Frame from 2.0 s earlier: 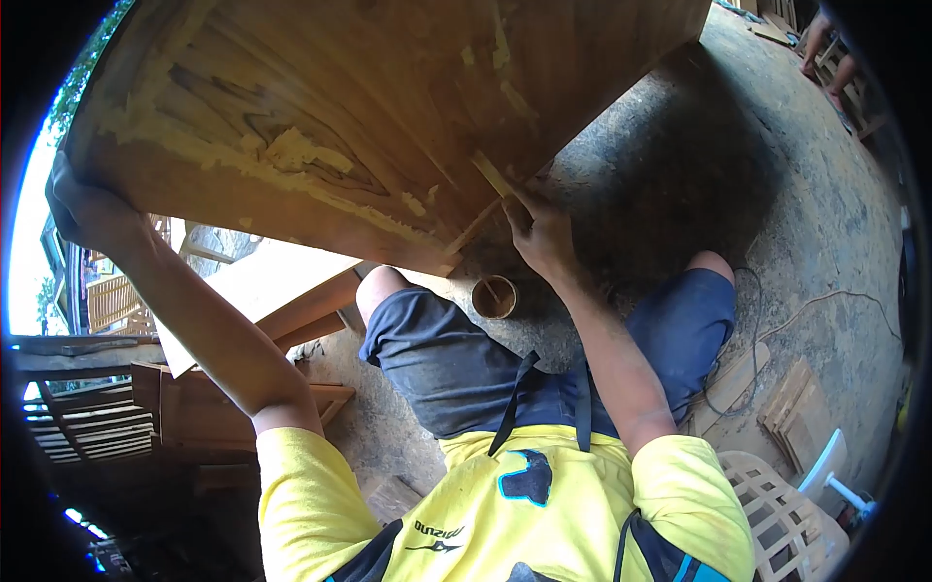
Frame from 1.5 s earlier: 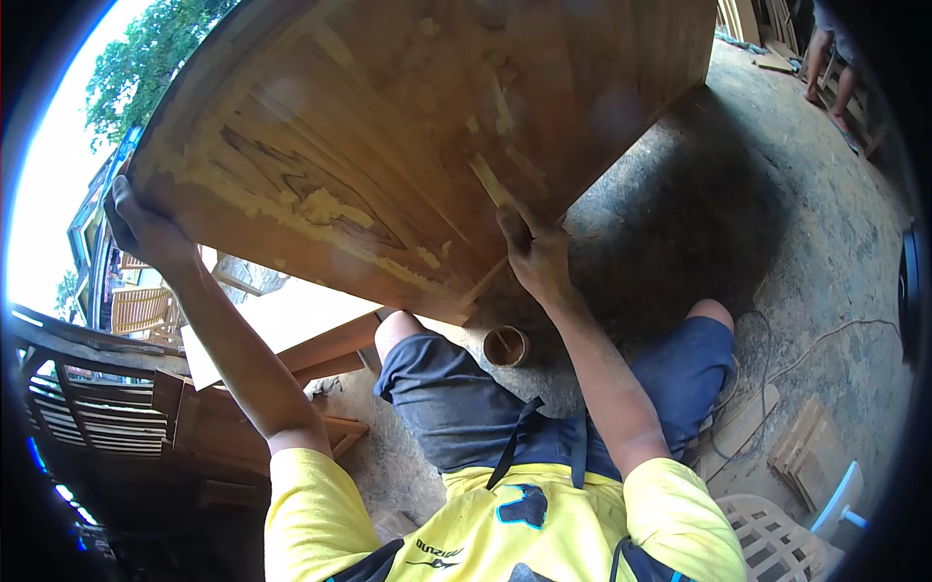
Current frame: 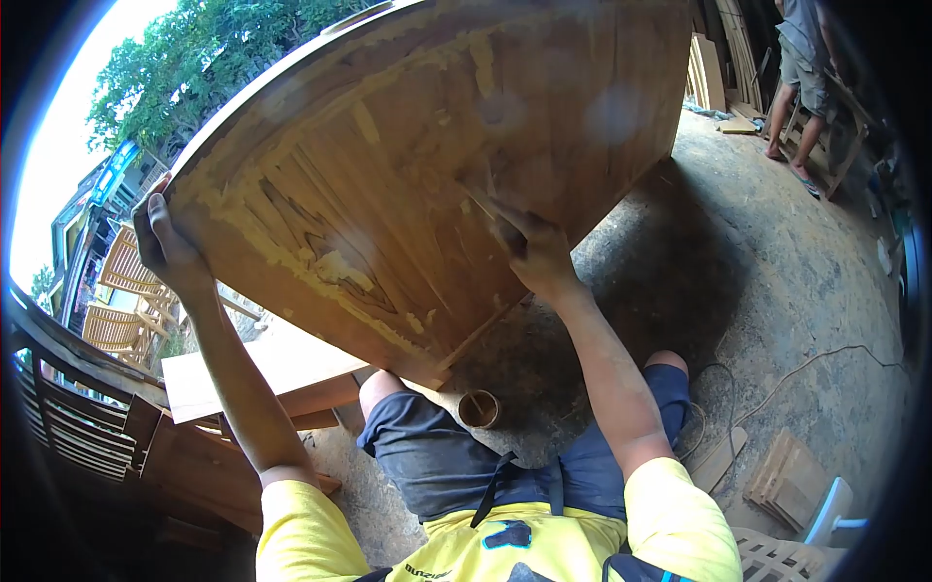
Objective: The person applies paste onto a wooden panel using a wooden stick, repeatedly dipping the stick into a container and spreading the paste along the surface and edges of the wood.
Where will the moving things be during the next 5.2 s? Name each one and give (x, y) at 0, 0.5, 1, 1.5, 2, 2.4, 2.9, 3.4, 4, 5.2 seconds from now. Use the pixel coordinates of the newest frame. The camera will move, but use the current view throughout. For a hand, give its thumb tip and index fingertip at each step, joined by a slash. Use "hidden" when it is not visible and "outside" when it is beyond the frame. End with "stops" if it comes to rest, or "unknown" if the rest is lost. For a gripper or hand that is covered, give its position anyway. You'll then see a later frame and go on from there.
flat wooden spreading stick: (492, 215) (537, 299) (538, 299) (516, 315) (495, 324) (506, 364) (487, 402) (513, 388) hidden hidden
small round paste container with stirrer: (478, 409) (478, 409) (478, 409) (478, 409) (478, 409) (478, 409) (478, 409) (502, 400) (565, 357) (576, 330)
left hand: (154, 202)/(165, 182) (236, 225)/(154, 235) (319, 289)/(289, 281) (321, 302)/(295, 293) (340, 311)/(315, 297) (356, 323)/(302, 308) (363, 328)/(305, 315) (363, 332)/(307, 312) (365, 332)/(314, 316) (352, 360)/(346, 359)
right hand: (503, 226)/(494, 199) (540, 317)/(536, 302) (543, 313)/(539, 303) (522, 326)/(519, 319) (502, 339)/(497, 335) (496, 380)/(504, 368) (481, 415)/(483, 405) (508, 400)/(508, 396) (574, 351)/(566, 335) (589, 327)/(593, 328)

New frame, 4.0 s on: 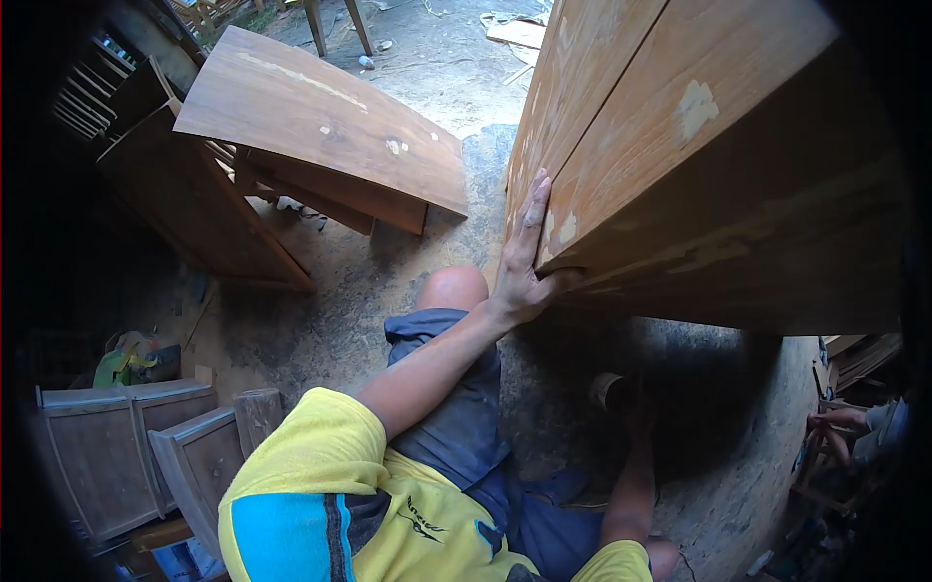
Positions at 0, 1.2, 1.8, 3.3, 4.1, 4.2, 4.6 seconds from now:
flat wooden spreading stick: hidden hidden (646, 402) (751, 380) (611, 344) (612, 343) (618, 335)
small round paste container with stirrer: (612, 393) (643, 390) (637, 397) (574, 372) (523, 363) stops
left hand: (587, 279)/(544, 181) (526, 276)/(511, 259) (615, 443)/(626, 428) (567, 373)/(568, 365) (502, 360)/(506, 352) (497, 352)/(498, 345) (485, 326)/(483, 321)
right hand: (624, 399)/(633, 382) (653, 400)/(653, 403) (653, 407)/(649, 406) (761, 380)/(754, 366) (623, 342)/(625, 331) (624, 339)/(628, 328) (618, 333)/(627, 326)

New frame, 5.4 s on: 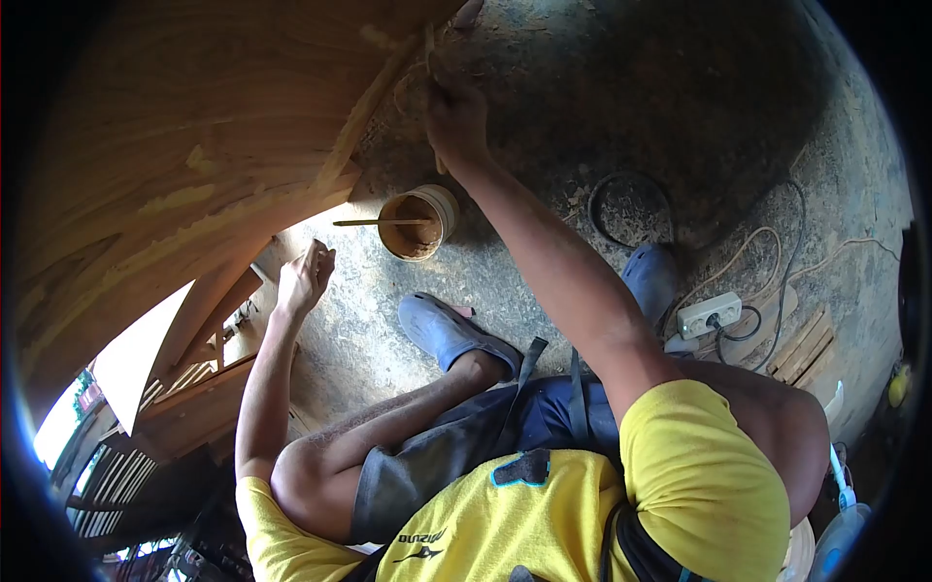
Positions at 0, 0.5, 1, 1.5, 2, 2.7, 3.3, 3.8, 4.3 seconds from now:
flat wooden spreading stick: (433, 99) (436, 108) (419, 172) (398, 234) (396, 237) (415, 224) (502, 81) (498, 53) (460, 49)
small round paste container with stirrer: (417, 223) (417, 223) (417, 223) (416, 222) (416, 222) (420, 218) (419, 221) (433, 199) (417, 226)
left hand: (332, 255)/(323, 254) (334, 243)/(324, 241) (386, 247)/(388, 233) (384, 248)/(390, 243) (389, 259)/(385, 236) (390, 258)/(386, 236) (395, 252)/(396, 215) (400, 210)/(404, 185) (383, 230)/(390, 192)
right hand: (429, 84)/(429, 59) (428, 96)/(425, 76) (444, 159)/(427, 149) (406, 223)/(416, 221) (407, 239)/(416, 235) (431, 208)/(430, 209) (485, 81)/(480, 87) (504, 24)/(493, 8) (460, 34)/(463, 14)

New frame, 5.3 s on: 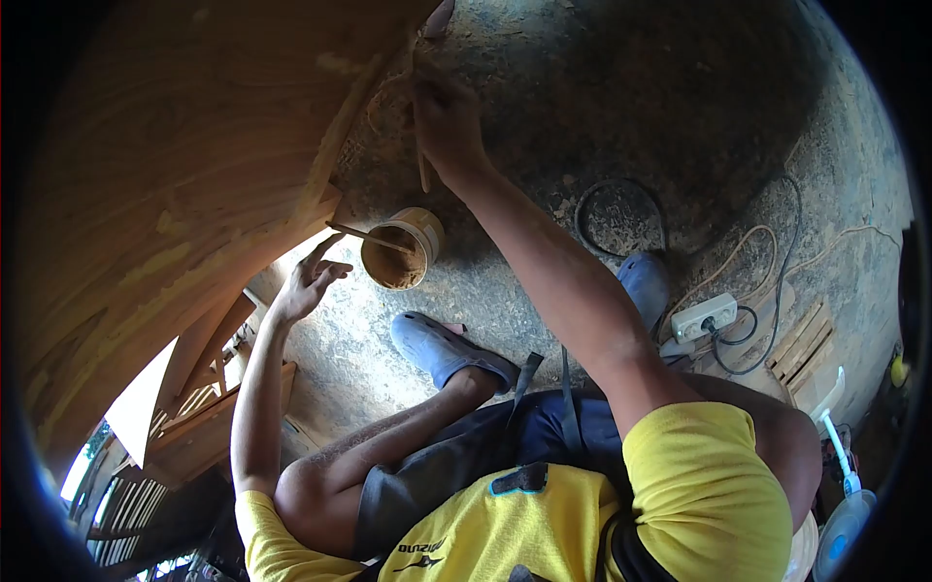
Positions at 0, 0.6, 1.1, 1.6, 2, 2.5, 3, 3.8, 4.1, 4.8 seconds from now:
flat wooden spreading stick: (418, 116) (445, 88) (408, 111) (397, 85) (384, 97) (405, 100) (435, 71) (421, 61) (457, 84) (371, 166)
left hand: (339, 264)/(339, 234) (332, 265)/(330, 235) (330, 266)/(330, 237) (326, 272)/(327, 245) stops
right hand: (411, 80)/(410, 55) (439, 54)/(438, 33) (411, 69)/(394, 53) (399, 40)/(384, 45) (385, 52)/(372, 55) (398, 55)/(382, 53) (435, 19)/(420, 15) (420, 19)/(411, 10) (440, 36)/(433, 29) (361, 124)/(349, 132)

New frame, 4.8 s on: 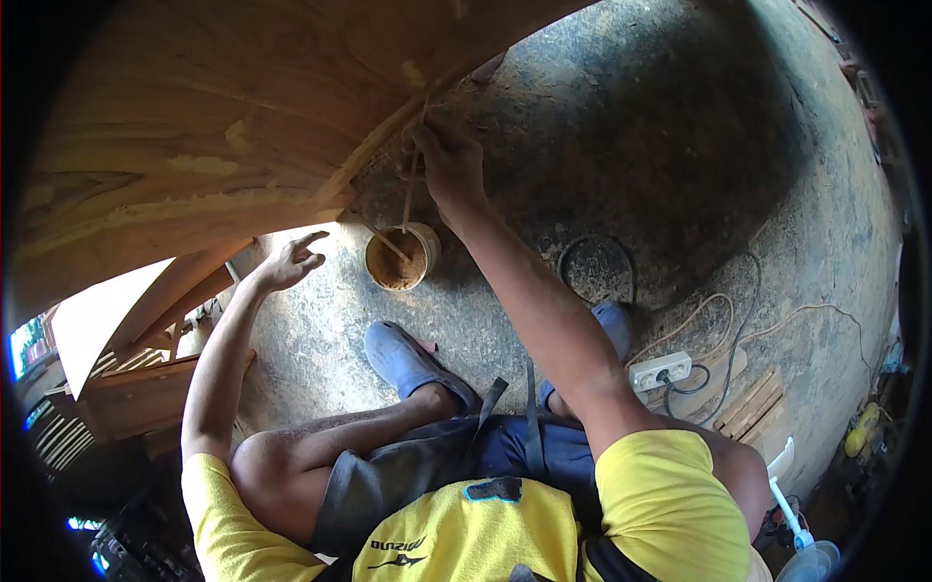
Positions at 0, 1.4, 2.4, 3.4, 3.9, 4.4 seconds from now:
flat wooden spreading stick: (414, 166) (560, 169) (504, 170) (558, 156) (635, 96) (534, 97)
small round paste container with stirrer: (400, 256) (498, 181) (496, 181) (498, 182) (499, 181) (485, 196)
left hand: (319, 256)/(326, 233) (486, 194)/(485, 172) (479, 218)/(483, 168) (475, 226)/(478, 162) (416, 220)/(412, 165) (455, 191)/(462, 190)
right hand: (418, 128)/(405, 132) (591, 176)/(595, 176) (525, 175)/(528, 177) (591, 148)/(584, 149) (627, 81)/(620, 87) (544, 72)/(535, 64)

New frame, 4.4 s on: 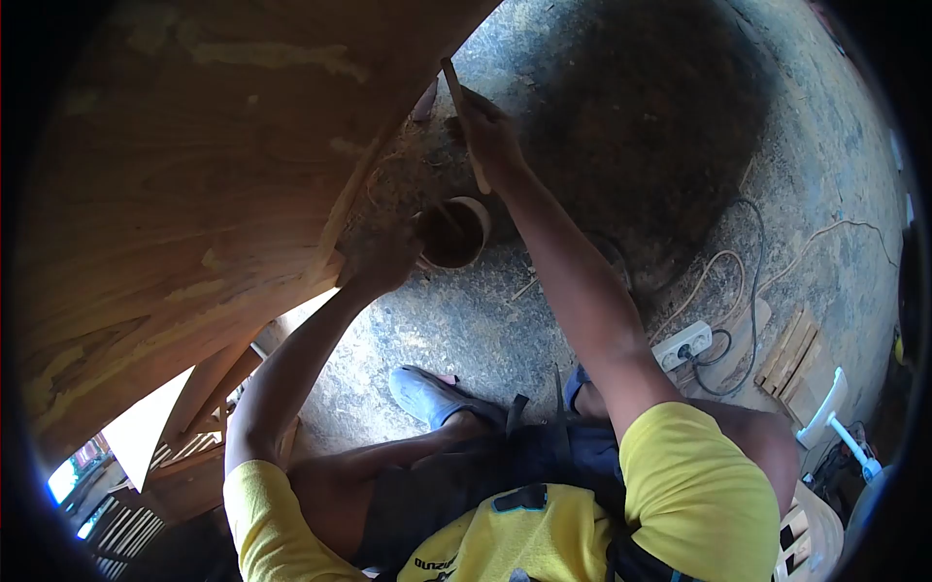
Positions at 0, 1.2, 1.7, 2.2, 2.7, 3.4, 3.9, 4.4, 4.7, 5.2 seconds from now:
flat wooden spreading stick: (466, 125) (436, 150) (420, 117) (440, 104) (438, 99) (435, 107) (462, 113) (443, 79) (465, 82) (454, 94)
small round paste container with stirrer: (453, 233) (403, 292) stops
left hand: (423, 238)/(431, 234) (368, 298)/(377, 278) stops
right hand: (465, 99)/(457, 91) (429, 127)/(425, 112) (427, 99)/(432, 82) (440, 93)/(440, 79) (440, 91)/(440, 78) (432, 93)/(430, 84) (470, 92)/(456, 80) (433, 84)/(442, 64) (465, 89)/(469, 68) (458, 99)/(456, 83)

